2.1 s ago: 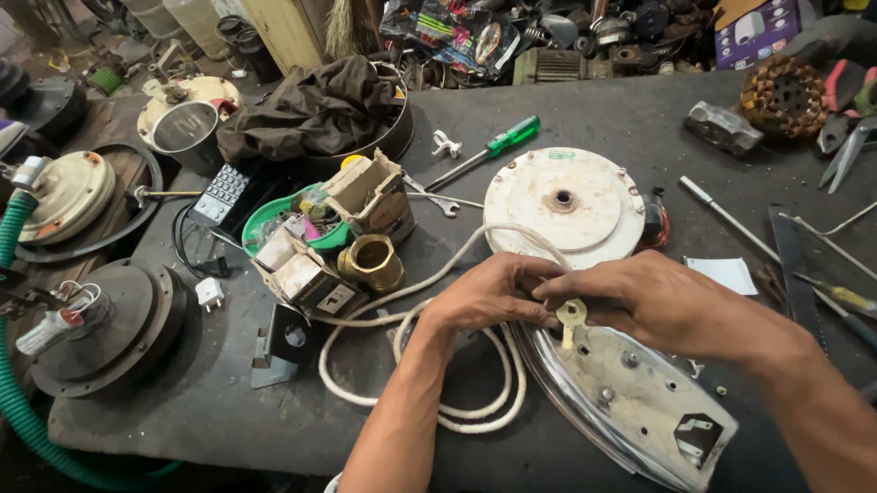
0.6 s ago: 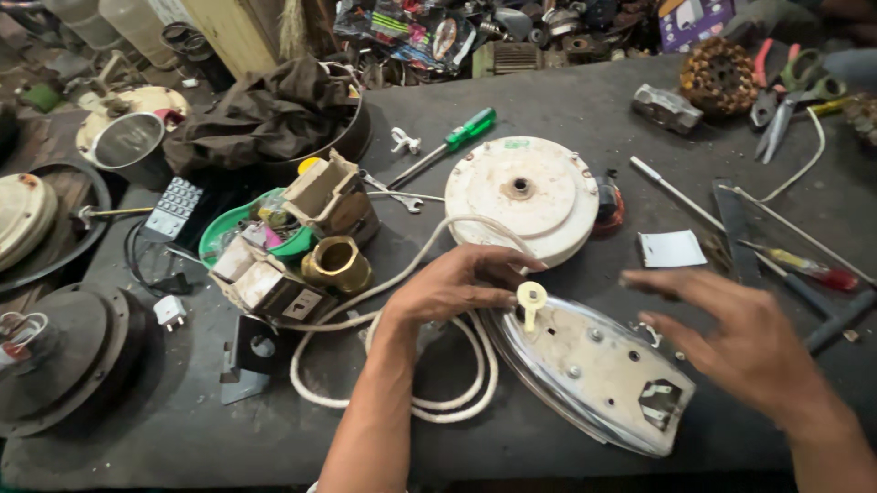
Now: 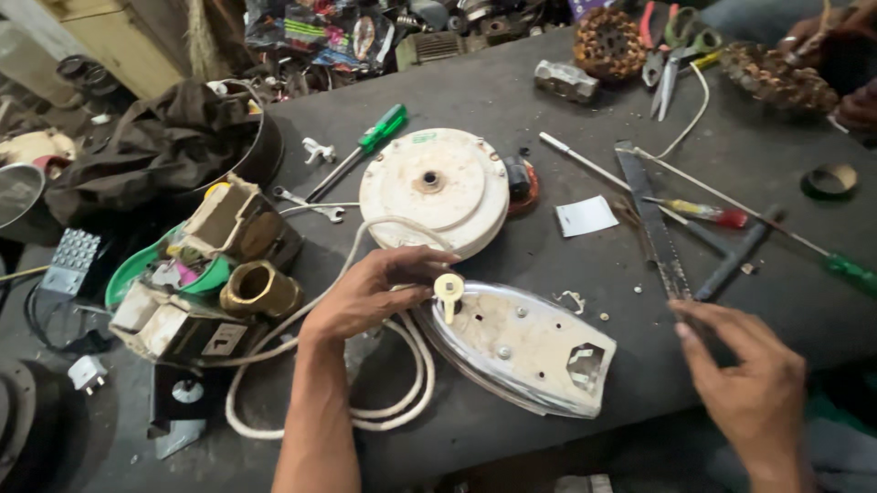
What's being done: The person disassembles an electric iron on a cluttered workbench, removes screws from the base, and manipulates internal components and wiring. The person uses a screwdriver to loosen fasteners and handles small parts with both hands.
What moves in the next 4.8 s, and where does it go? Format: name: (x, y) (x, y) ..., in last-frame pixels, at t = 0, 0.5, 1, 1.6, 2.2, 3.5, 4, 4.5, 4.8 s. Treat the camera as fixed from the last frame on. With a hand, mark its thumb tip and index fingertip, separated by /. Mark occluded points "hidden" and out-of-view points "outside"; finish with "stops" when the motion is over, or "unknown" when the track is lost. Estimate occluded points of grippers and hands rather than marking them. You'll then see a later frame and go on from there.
electric iron base with chrome cover: (514, 348) (519, 342) (514, 345) (521, 364) (521, 368) (517, 373) stops
small red and yellow tester screwdriver: (704, 212) (704, 212) (704, 212) (704, 212) (689, 207) (555, 322) (544, 307) (554, 307) (548, 302)
left hand: (428, 299)/(454, 261) (438, 327)/(447, 263) (443, 349)/(456, 260) (456, 365)/(479, 280) (455, 367)/(491, 284) (453, 371)/(491, 286) (454, 370)/(491, 285) (455, 374)/(493, 288) (454, 366)/(493, 283)
right hand: (685, 329)/(685, 301) (624, 356)/(634, 310) (566, 430)/(594, 306) (627, 363)/(642, 292) (711, 220)/(712, 195) (549, 339)/(549, 300) (528, 335)/(511, 263) (518, 329)/(516, 250) (523, 325)/(523, 246)

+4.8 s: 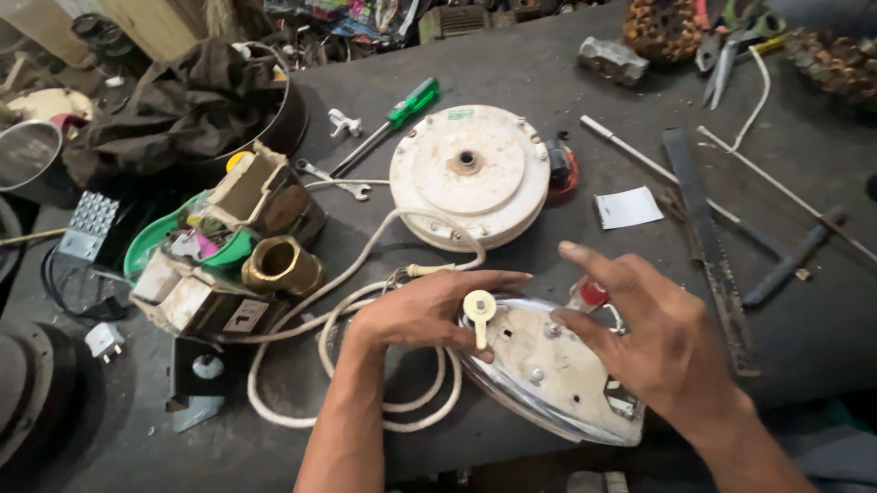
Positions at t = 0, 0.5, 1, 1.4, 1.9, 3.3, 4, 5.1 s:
small red and yellow tester screwdriver: (584, 297) (583, 300) (584, 298) (585, 302) (584, 302) (569, 347) (569, 346) (552, 365)
right hand: (563, 322)/(571, 238) (553, 324)/(563, 248) (579, 323)/(571, 262) (574, 326)/(570, 263) (572, 322)/(564, 261) (569, 369)/(552, 309) (564, 375)/(553, 309) (562, 398)/(548, 341)

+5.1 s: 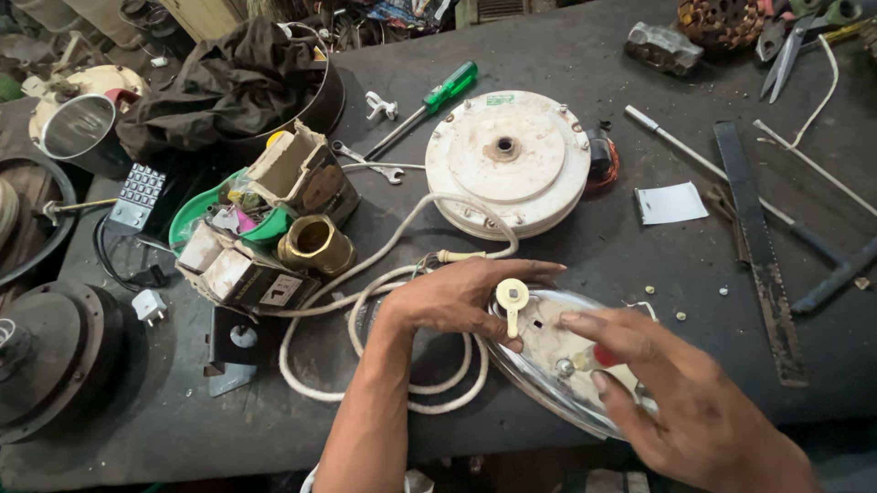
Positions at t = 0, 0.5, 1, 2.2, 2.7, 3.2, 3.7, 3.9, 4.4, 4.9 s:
small red and yellow tester screwdriver: (598, 356) (608, 357) (602, 355) (603, 361) (603, 369) (609, 360) (600, 369) (604, 361) (596, 361) (860, 314)
left hand: (515, 352)/(562, 263) (517, 352)/(562, 264) (516, 352)/(562, 264) (515, 353)/(560, 268) (515, 356)/(563, 269) (517, 355)/(563, 266) (516, 356)/(560, 267) (518, 354)/(563, 267) (518, 348)/(563, 264) (549, 325)/(569, 258)
right hand: (601, 391)/(592, 332) (580, 378)/(580, 302) (604, 392)/(589, 316) (605, 393)/(585, 322) (585, 391)/(587, 342) (597, 386)/(599, 337) (589, 390)/(579, 339) (592, 389)/(588, 339) (591, 381)/(591, 344) (840, 315)/(860, 304)

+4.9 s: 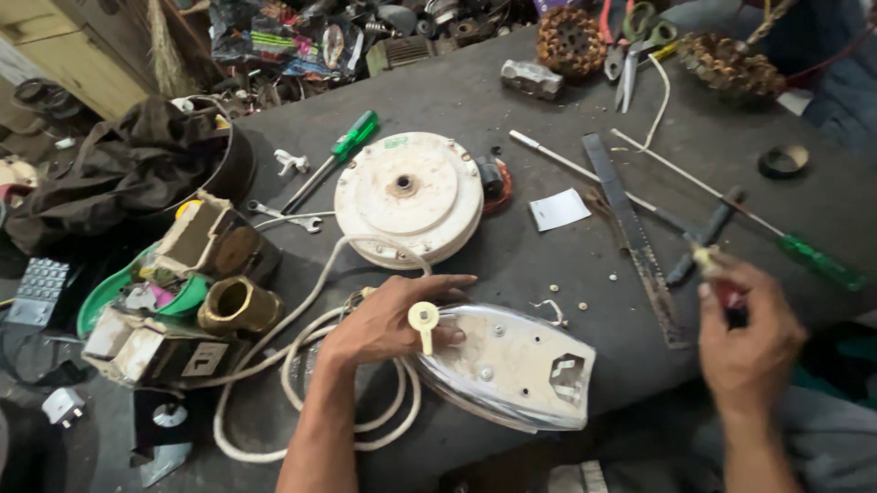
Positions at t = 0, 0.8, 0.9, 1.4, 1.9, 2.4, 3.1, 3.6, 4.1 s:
electric iron base with chrome cover: (502, 367) (509, 358) (512, 361) (514, 354) (513, 353) (514, 364) (513, 361) (518, 360) (528, 360)
small red and yellow tester screwdriver: (718, 277) (710, 254) (713, 256) (715, 253) (713, 256) (737, 252) (730, 245) (733, 242) (750, 270)
left hand: (463, 341)/(475, 275) (461, 291)/(476, 261) (463, 295)/(481, 267) (458, 292)/(465, 277) (472, 298)/(464, 278) (475, 308)/(471, 282) (474, 296)/(468, 273) (472, 285)/(441, 284) (476, 288)/(446, 276)
right hand: (705, 280)/(715, 268) (720, 294)/(716, 275) (720, 298)/(716, 275) (714, 309)/(717, 276) (713, 312)/(715, 280) (712, 316)/(721, 281) (708, 304)/(719, 270) (702, 302)/(713, 264) (671, 306)/(666, 284)

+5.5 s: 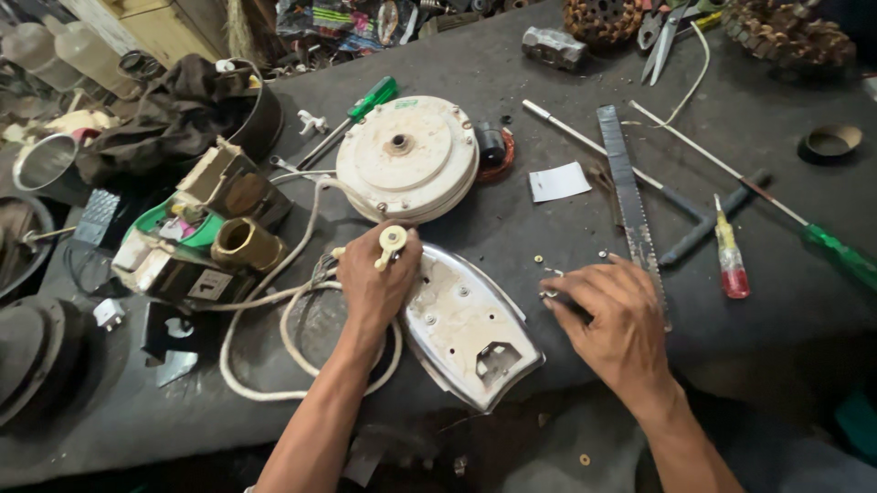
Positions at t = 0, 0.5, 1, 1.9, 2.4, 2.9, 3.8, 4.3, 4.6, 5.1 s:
electric iron base with chrome cover: (463, 323) (463, 326) (452, 333) (447, 327) (436, 320) (427, 313) (420, 310) (427, 308) stops
small bent metal connector clip: (552, 274) (567, 281) (556, 285) (536, 293) stops
left hand: (415, 233)/(409, 234) (419, 277)/(387, 221) (484, 401)/(450, 350) (483, 381)/(444, 340) (498, 403)/(432, 329) (495, 399)/(412, 328) (493, 387)/(411, 323) (494, 386)/(414, 337) stops
right hand: (549, 301)/(552, 284) (560, 306)/(561, 284) (523, 393)/(510, 369) (515, 371)/(506, 342) (487, 386)/(475, 363) (488, 387)/(467, 365) (468, 363)/(468, 343) (502, 342)/(489, 322) (497, 345)/(490, 327) (490, 332)/(486, 319)

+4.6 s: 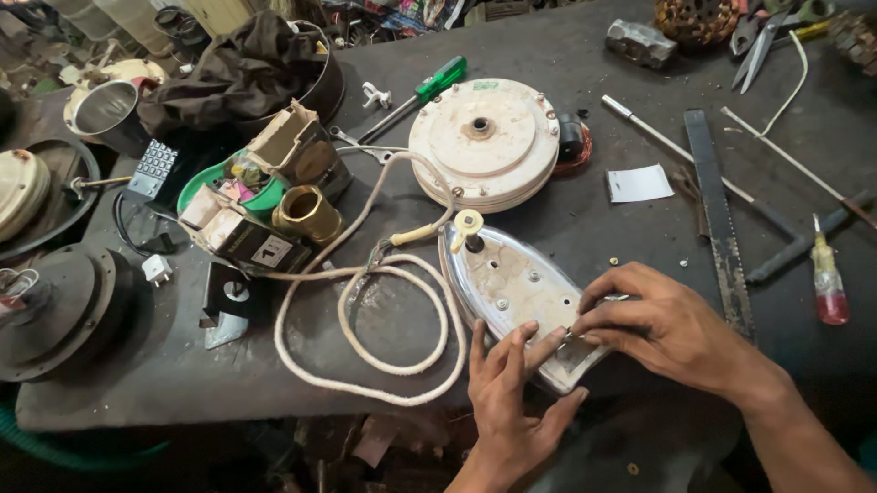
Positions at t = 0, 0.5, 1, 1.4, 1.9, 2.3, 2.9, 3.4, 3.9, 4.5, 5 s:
electric iron base with chrome cover: (518, 299) (517, 299) (529, 300) (534, 302) (537, 302) (538, 306) stops
small bent metal connector clip: (626, 295) (626, 295) (626, 295) (626, 295) (626, 295) (626, 295) (619, 297) (629, 318) (582, 345) stops
left hand: (582, 386)/(517, 325) (580, 386)/(514, 326) (581, 392)/(524, 322) (577, 387)/(531, 339) (578, 386)/(530, 341) (576, 385)/(535, 343) (575, 391)/(537, 341) (564, 381)/(516, 321) (570, 381)/(520, 314) (571, 355)/(526, 303) (573, 356)/(528, 306)
right hand: (590, 345)/(579, 325) (579, 330)/(572, 316) (595, 351)/(578, 317) (594, 379)/(580, 322) (595, 379)/(582, 324) (706, 296)/(707, 256) (625, 313)/(629, 290) (641, 330)/(640, 306) (601, 362)/(601, 348) (632, 334)/(633, 316) (657, 301)/(661, 284)

